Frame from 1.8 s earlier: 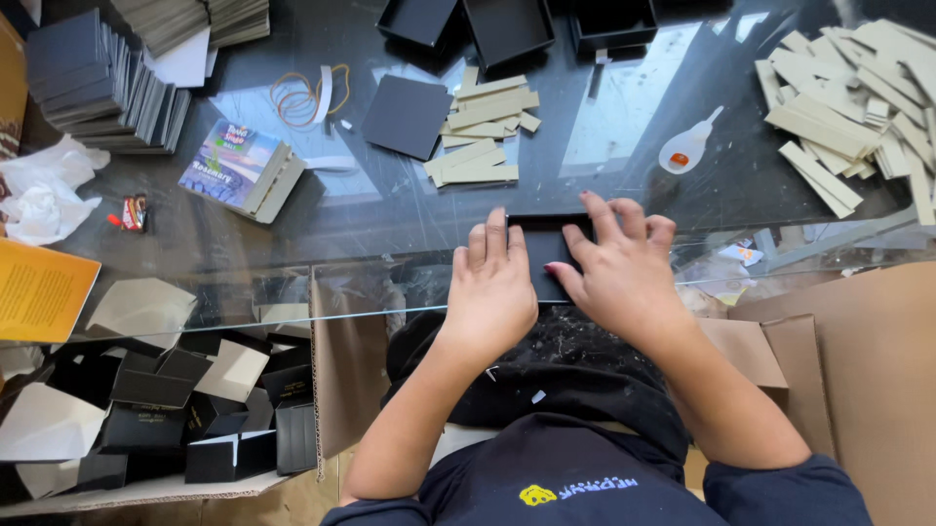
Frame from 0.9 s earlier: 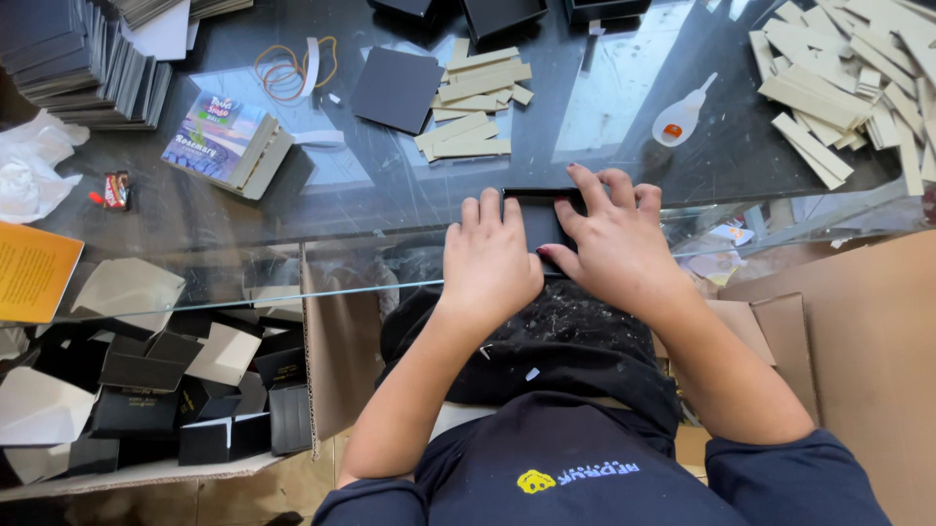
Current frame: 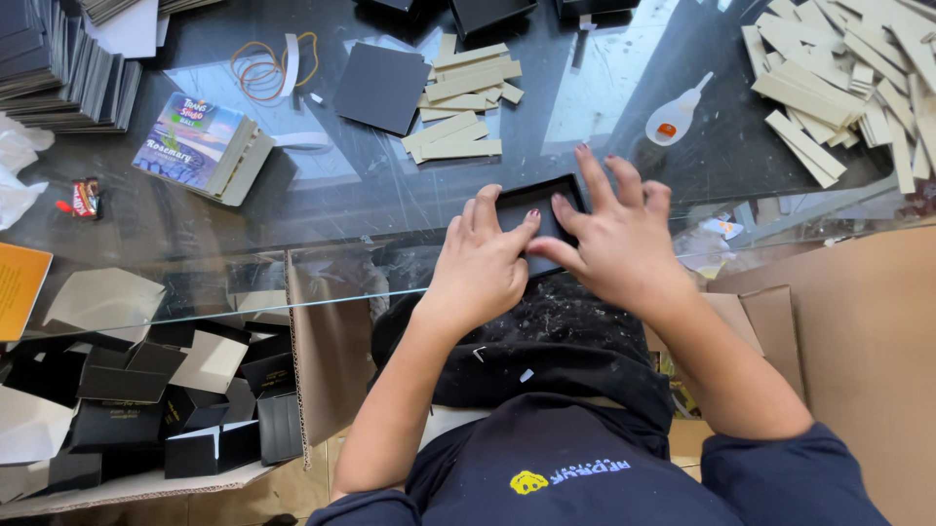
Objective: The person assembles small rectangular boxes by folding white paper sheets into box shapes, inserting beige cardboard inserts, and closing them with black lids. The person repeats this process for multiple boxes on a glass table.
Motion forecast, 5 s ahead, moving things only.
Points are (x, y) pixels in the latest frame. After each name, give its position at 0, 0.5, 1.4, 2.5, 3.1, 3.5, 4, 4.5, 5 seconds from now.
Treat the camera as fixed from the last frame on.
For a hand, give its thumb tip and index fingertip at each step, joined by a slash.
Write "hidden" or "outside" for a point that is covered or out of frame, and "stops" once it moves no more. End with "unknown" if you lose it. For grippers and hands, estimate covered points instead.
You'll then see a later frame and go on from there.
black box tray: (541, 226) (538, 220) outside outside stops
white and black paper box blank: hidden hidden hidden (228, 279) (474, 223) (466, 235) (478, 263) (478, 249) (487, 259)
left hand: (516, 258)/(532, 216) (538, 266)/(532, 219) (366, 243)/(370, 224) (187, 342)/(210, 316) (420, 186)/(435, 177) (415, 190)/(430, 183) (436, 226)/(429, 231) (432, 212)/(441, 193) (440, 227)/(438, 231)
right hand: (534, 250)/(560, 208) (529, 270)/(570, 206) (455, 19)/outside (399, 132)/(379, 121) (465, 168)/(455, 162) (462, 175)/(457, 178) (475, 211)/(476, 213) (482, 189)/(454, 188) (481, 209)/(481, 214)

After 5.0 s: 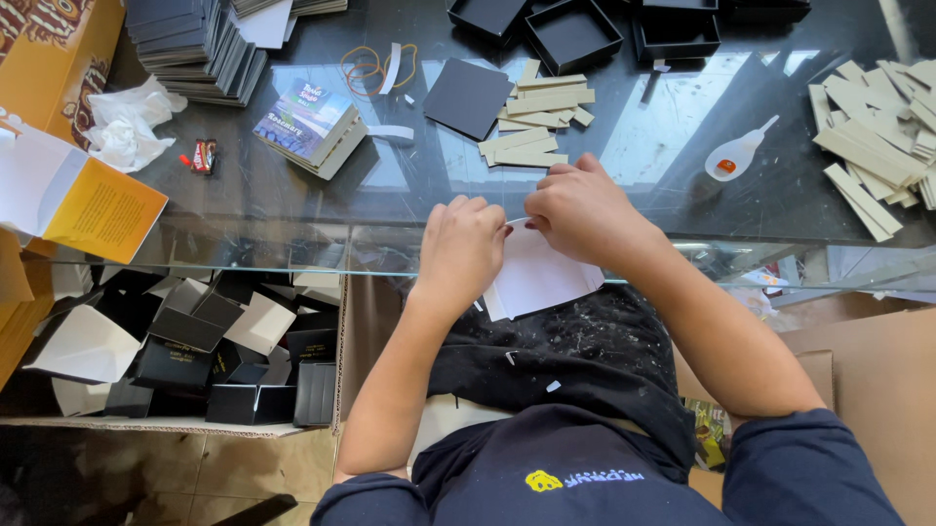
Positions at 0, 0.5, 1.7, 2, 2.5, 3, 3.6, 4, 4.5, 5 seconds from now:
white and black paper box blank: (538, 266) (551, 264) (539, 268) (543, 265) (541, 270) (554, 277) (546, 226) stops
printed square cardboard insert: (303, 118) (303, 118) (303, 118) (303, 118) (303, 118) (303, 118) (303, 118) (312, 113) (308, 112) (381, 164)
left hand: (500, 231)/(497, 234) (502, 222)/(514, 207) (497, 225)/(505, 220) (483, 216)/(498, 216) (492, 223)/(499, 222) (510, 244)/(503, 250) (367, 131)/(350, 119) (330, 137)/(301, 109) (284, 123)/(298, 120) (353, 197)/(356, 187)
right hand: (540, 220)/(538, 225) (550, 206)/(528, 204) (552, 209)/(542, 208) (538, 221)/(535, 204) (525, 231)/(512, 198) (556, 209)/(543, 190) (576, 180)/(570, 151) (586, 163)/(580, 160) stops

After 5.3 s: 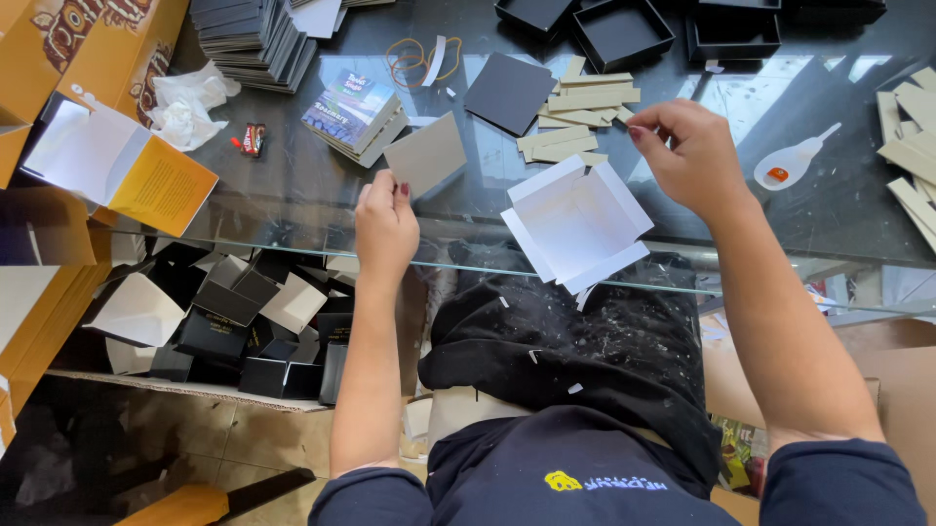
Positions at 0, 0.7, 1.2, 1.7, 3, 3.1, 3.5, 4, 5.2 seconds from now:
white and black paper box blank: (576, 224) (576, 224) (576, 224) (576, 224) (573, 239) (582, 238) (591, 236) (586, 234) (589, 216)
printed square cardboard insert: (426, 155) (421, 149) (425, 166) (476, 181) (569, 244) (578, 242) (586, 240) (585, 240) (583, 224)
beige cardboard strip: hidden hidden hidden hidden hidden hidden (933, 218) (896, 187) hidden
left hand: (397, 187)/(401, 187) (407, 192)/(411, 186) (412, 188)/(415, 188) (444, 198)/(447, 192) (513, 240)/(519, 223) (515, 243)/(521, 225) (565, 321)/(555, 260) (541, 294)/(563, 241) (549, 272)/(564, 266)
right hand: (631, 132)/(627, 127) (444, 141)/(441, 90) (444, 162)/(416, 110) (509, 142)/(501, 154) (610, 226)/(615, 221) (651, 225)/(658, 220) (917, 246)/outside (909, 205)/(912, 207) (595, 284)/(589, 266)

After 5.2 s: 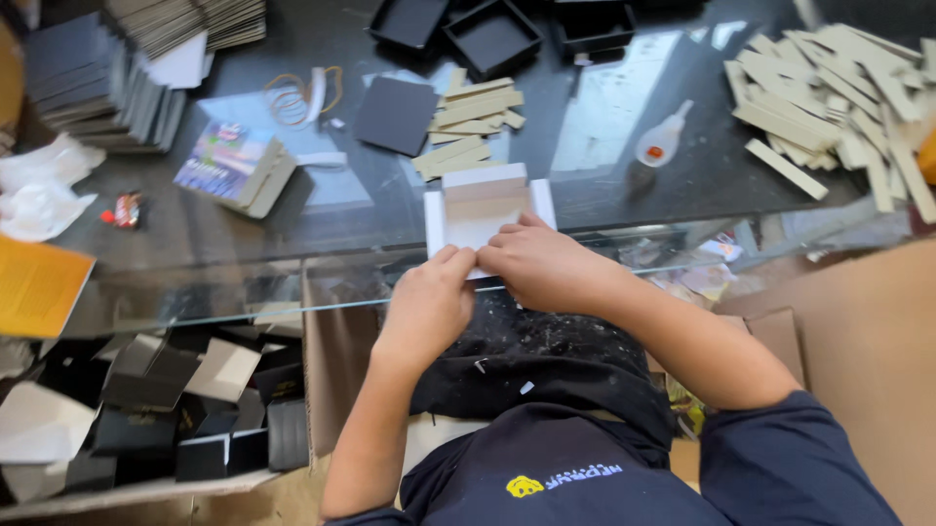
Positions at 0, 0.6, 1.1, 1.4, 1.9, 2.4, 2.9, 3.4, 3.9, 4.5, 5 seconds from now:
white and black paper box blank: (488, 222) (493, 224) (491, 224) (489, 226) (485, 224) (465, 236) stops
printed square cardboard insert: (484, 231) (493, 236) (492, 236) (491, 241) (482, 233) (468, 244) (464, 251) (464, 265) (458, 251) stops
beige cardboard strip: hidden (791, 147) (775, 110) (485, 214) (466, 186) (491, 209) (483, 226) (473, 202) (479, 207) (482, 203) (486, 202)
beige cardboard strip: hidden (780, 160) (684, 187) stops
beige cardboard strip: (787, 169) (778, 168) (705, 241) stops
short beige cardboard strip: hidden hidden hidden hidden hidden hidden (461, 116) (456, 243) (470, 272) (479, 272) hidden
left hand: (462, 285)/(476, 276) (459, 290)/(466, 286) (454, 290)/(464, 285) (464, 284)/(476, 276) (464, 283)/(475, 276) (481, 302)/(457, 285) (474, 310)/(447, 274) (467, 309)/(436, 242) (462, 314)/(441, 256) (460, 308)/(451, 291) (465, 308)/(461, 302)
right hand: (510, 286)/(500, 270) (804, 180)/(810, 182) (803, 133)/(794, 126) (538, 206)/(523, 212) (493, 182)/(490, 162) (469, 195)/(474, 154) (484, 139)/(493, 135) (492, 237)/(479, 234) (499, 250)/(489, 256) (486, 270)/(498, 264) (508, 274)/(505, 269)

